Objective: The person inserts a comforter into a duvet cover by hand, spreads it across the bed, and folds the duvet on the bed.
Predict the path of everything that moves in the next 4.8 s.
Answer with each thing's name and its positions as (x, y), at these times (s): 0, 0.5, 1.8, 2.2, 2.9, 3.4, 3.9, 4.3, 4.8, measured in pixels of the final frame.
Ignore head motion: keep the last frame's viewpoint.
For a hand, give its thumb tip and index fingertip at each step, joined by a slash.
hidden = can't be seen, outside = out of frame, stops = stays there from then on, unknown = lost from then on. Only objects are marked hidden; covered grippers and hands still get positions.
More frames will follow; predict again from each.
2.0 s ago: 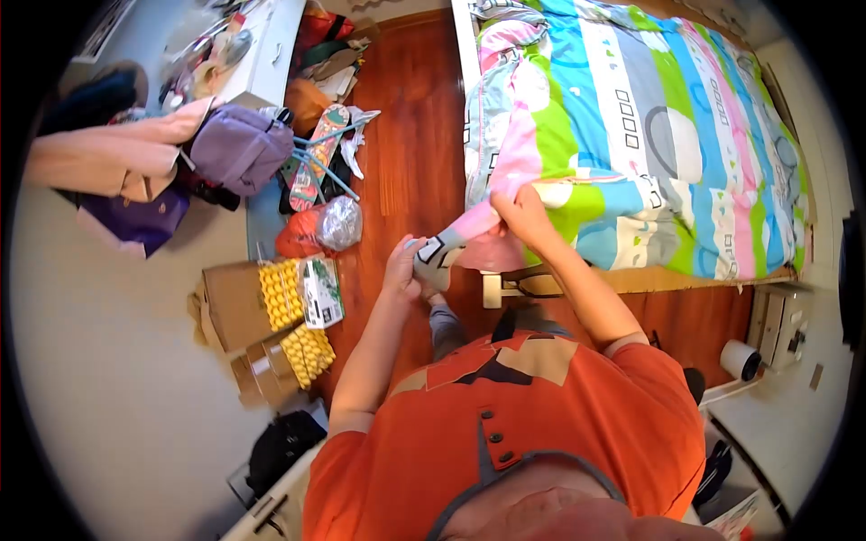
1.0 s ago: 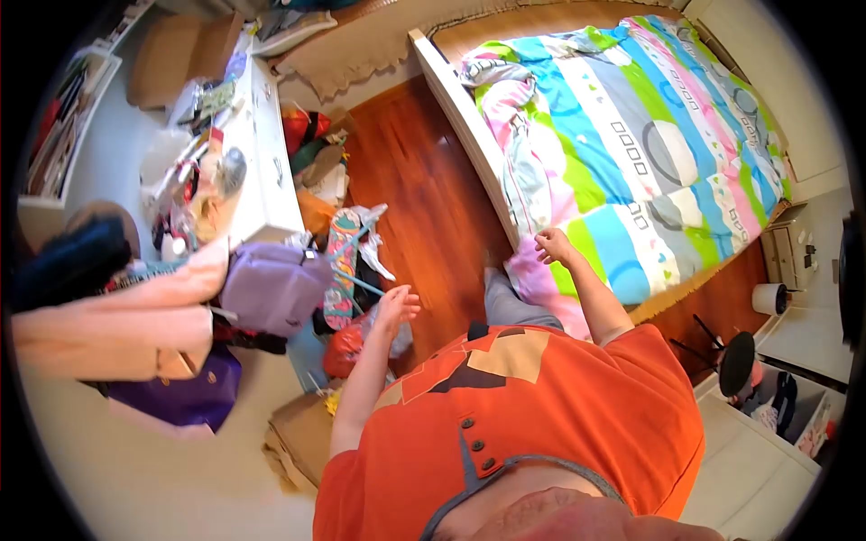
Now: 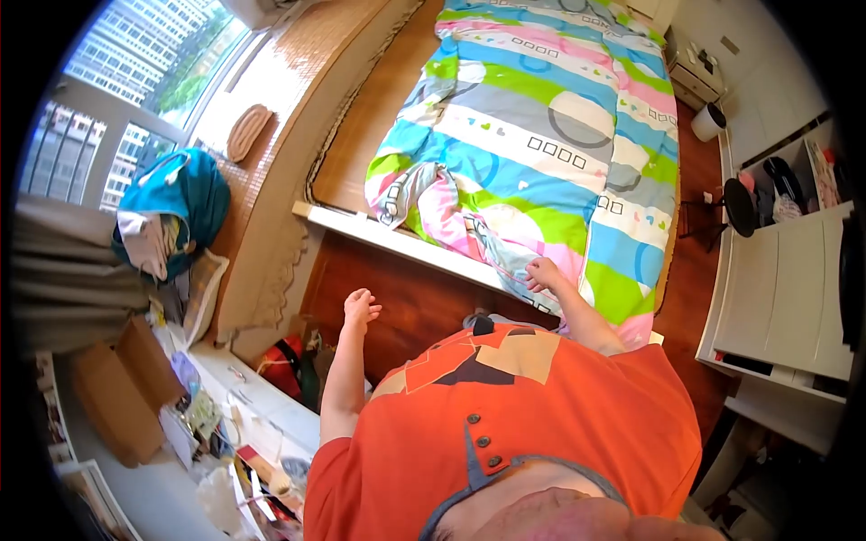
colorful striped duvet: (548, 135) (548, 135) (466, 123) (472, 139) (490, 153) (507, 158) (509, 172) (494, 158) (491, 159)
left hand: (367, 291)/(368, 289) (371, 226)/(366, 229) (257, 166)/(259, 169) (267, 171)/(267, 176) (283, 183)/(271, 175) (455, 237)/(464, 221) (483, 260)/(486, 260) (495, 187)/(495, 191) (486, 166)/(493, 172)
right hand: (527, 268)/(526, 271) (493, 253)/(502, 247) (380, 240)/(375, 234) (392, 251)/(388, 246) (510, 254)/(521, 249) (575, 272)/(582, 274) (579, 209)/(576, 204) (484, 226)/(490, 211) (476, 240)/(475, 235)

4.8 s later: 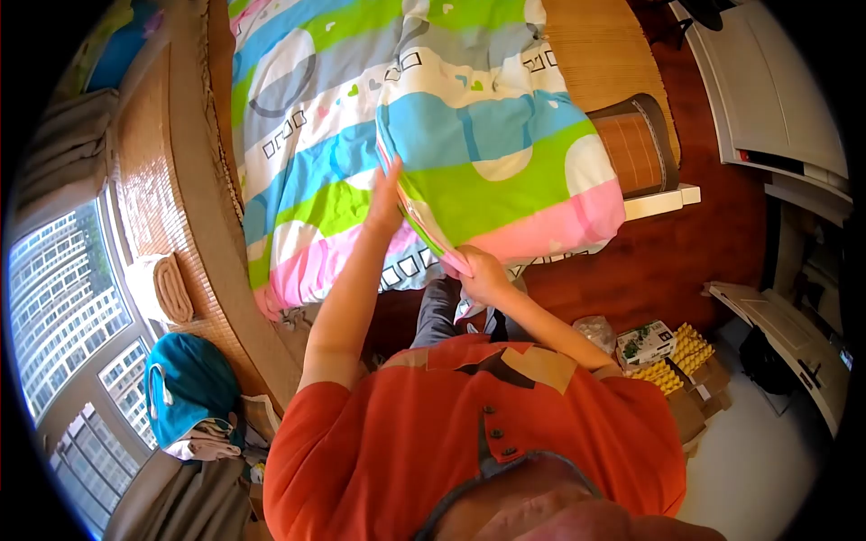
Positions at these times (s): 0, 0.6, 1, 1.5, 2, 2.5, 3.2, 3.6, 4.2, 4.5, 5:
colorful striped duvet: (399, 108) (375, 150) (373, 145) (393, 148) (402, 138) (408, 115) (422, 105) (433, 99) (366, 51) stops
left hand: (405, 168)/(418, 165) (432, 270)/(432, 260) (403, 259)/(400, 251) (419, 178)/(413, 167) (387, 151)/(377, 143) (449, 243)/(444, 241) (431, 240)/(425, 235) (476, 254)/(469, 235) (588, 265)/(575, 239) (647, 253)/(628, 233) (713, 213)/(697, 198)
right hand: (460, 265)/(454, 258) (520, 225)/(504, 198) (463, 240)/(455, 226) (538, 219)/(533, 184) (487, 224)/(481, 212) (535, 207)/(546, 190) (648, 237)/(645, 233) (628, 254)/(634, 250) (643, 296)/(645, 281) (701, 298)/(701, 286) (755, 251)/(753, 240)

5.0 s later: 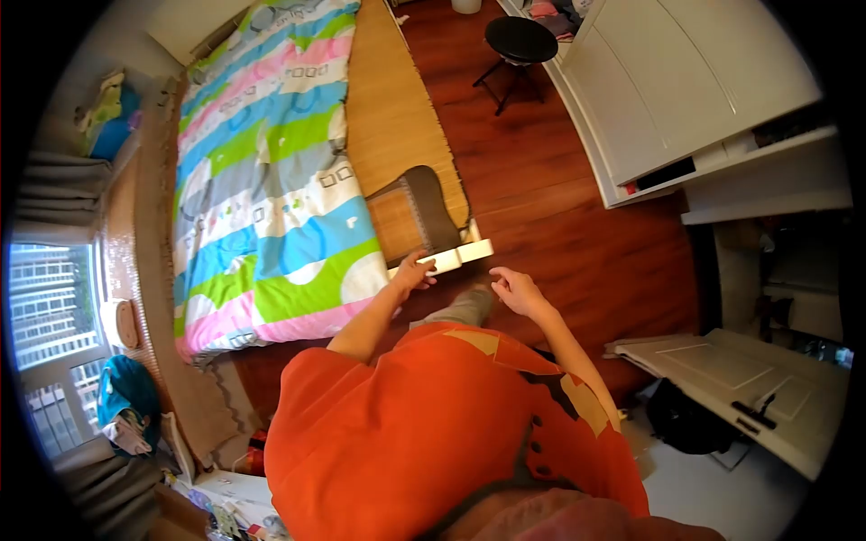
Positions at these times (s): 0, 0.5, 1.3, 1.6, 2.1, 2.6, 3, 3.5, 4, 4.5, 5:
colorful striped duvet: (267, 169) (267, 169) (267, 169) (267, 169) (267, 169) (267, 169) (267, 169) (267, 169) (295, 31) outside outside
left hand: (435, 260)/(427, 251) (495, 157)/(482, 154) (430, 80)/(417, 87) (403, 28)/(394, 37) outside/(362, 11) outside outside/(336, 3) outside outside outside outside
right hand: (497, 286)/(495, 275) (572, 191)/(566, 189) (508, 54)/(505, 58) (485, 13)/(483, 18) outside outside outside outside outside outside outside

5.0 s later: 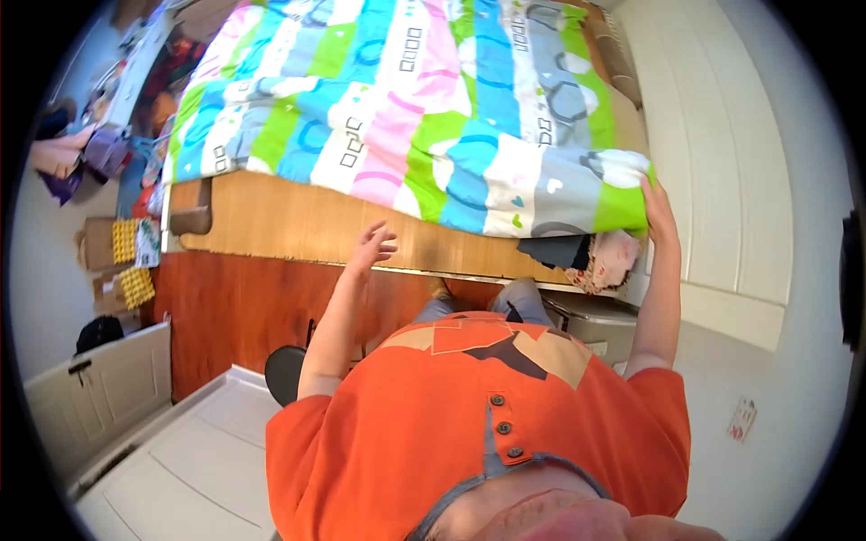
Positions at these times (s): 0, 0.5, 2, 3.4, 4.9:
colorful striped duvet: (413, 108) (439, 96) (417, 113) (420, 37) outside
left hand: (386, 229)/(386, 223) (351, 212)/(352, 206) (393, 178)/(392, 187) (418, 150)/(425, 141) outside
right hand: (644, 178)/(639, 170) (708, 117)/(707, 100) (596, 207)/(592, 210) (718, 92)/(714, 94) (590, 1)/(594, 8)

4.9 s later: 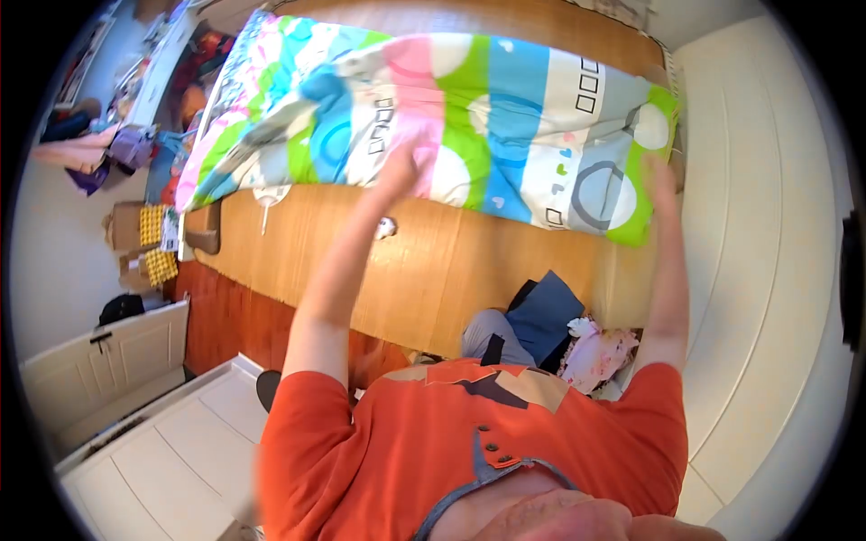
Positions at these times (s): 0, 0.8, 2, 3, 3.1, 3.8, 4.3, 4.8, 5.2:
colorful striped duvet: (426, 122) (449, 84) (449, 84) (172, 182) (178, 174) (167, 175) (183, 164) (222, 144) (220, 129)
left hand: (424, 156)/(417, 135) (279, 384)/(279, 376) (195, 360)/(197, 354) (144, 308)/(147, 305) (142, 302)/(145, 300) (139, 250)/(143, 249) (139, 206)/(143, 204) (157, 168)/(161, 164) (201, 134)/(203, 133)
right hand: (643, 159)/(647, 164) (351, 322)/(357, 316) (214, 283)/(219, 285) (168, 210)/(167, 200) (173, 206)/(174, 196) (167, 236)/(167, 236) (175, 239)/(181, 242) (188, 225)/(196, 233) (176, 226)/(183, 230)

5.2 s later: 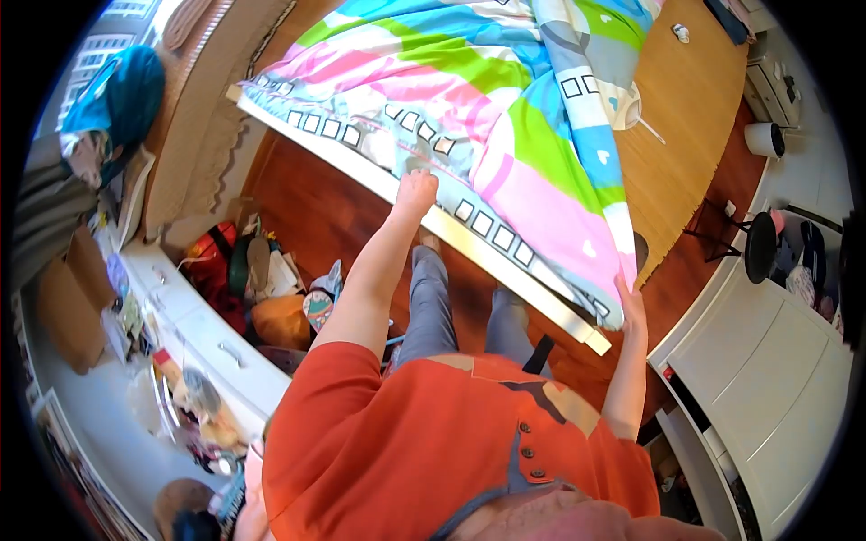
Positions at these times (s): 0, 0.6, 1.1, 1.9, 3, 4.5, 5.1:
colorful striped duvet: (494, 81) (455, 27) (447, 5) outside outside (339, 15) outside
left hand: (428, 185)/(427, 183) (397, 149)/(400, 147) (438, 226)/(457, 182) (463, 141)/(473, 122) (292, 86)/(287, 93) (234, 146)/(244, 150) (360, 23)/(367, 44)
right hand: (617, 278)/(614, 274) (644, 287)/(642, 285) (634, 237)/(626, 229) (453, 241)/(515, 175) (426, 83)/(461, 96) (299, 116)/(318, 116) (220, 197)/(252, 179)

